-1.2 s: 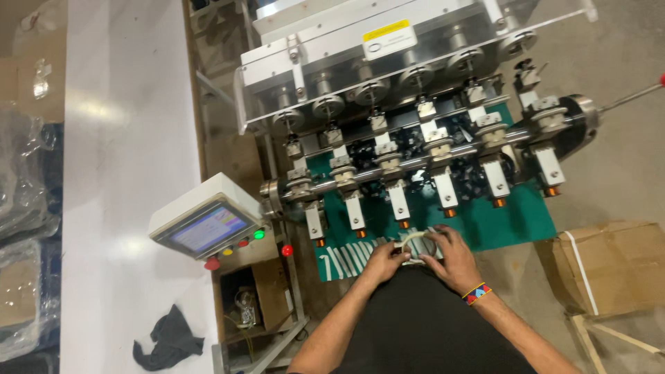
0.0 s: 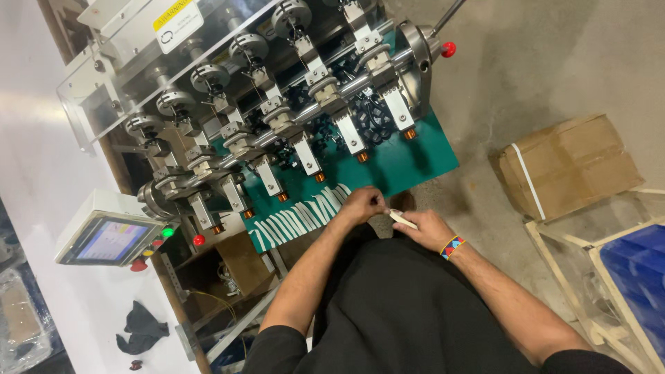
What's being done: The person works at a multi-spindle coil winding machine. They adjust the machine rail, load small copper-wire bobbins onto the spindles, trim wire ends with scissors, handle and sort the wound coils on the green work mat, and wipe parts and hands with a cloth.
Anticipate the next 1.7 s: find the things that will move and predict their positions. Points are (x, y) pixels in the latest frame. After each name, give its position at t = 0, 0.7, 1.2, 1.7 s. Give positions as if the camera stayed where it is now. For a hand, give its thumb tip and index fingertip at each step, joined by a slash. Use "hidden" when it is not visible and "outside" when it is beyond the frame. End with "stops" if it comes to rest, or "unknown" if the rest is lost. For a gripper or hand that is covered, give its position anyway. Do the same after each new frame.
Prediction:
bunch of white strips: (403, 219) (393, 222) (386, 224) hidden
left hand: (393, 211)/(384, 205) (378, 171)/(372, 169) (388, 222)/(377, 216) (369, 175)/(364, 160)
right hand: (397, 225)/(400, 221) (391, 192)/(388, 206) (373, 223)/(376, 215) (389, 200)/(390, 217)

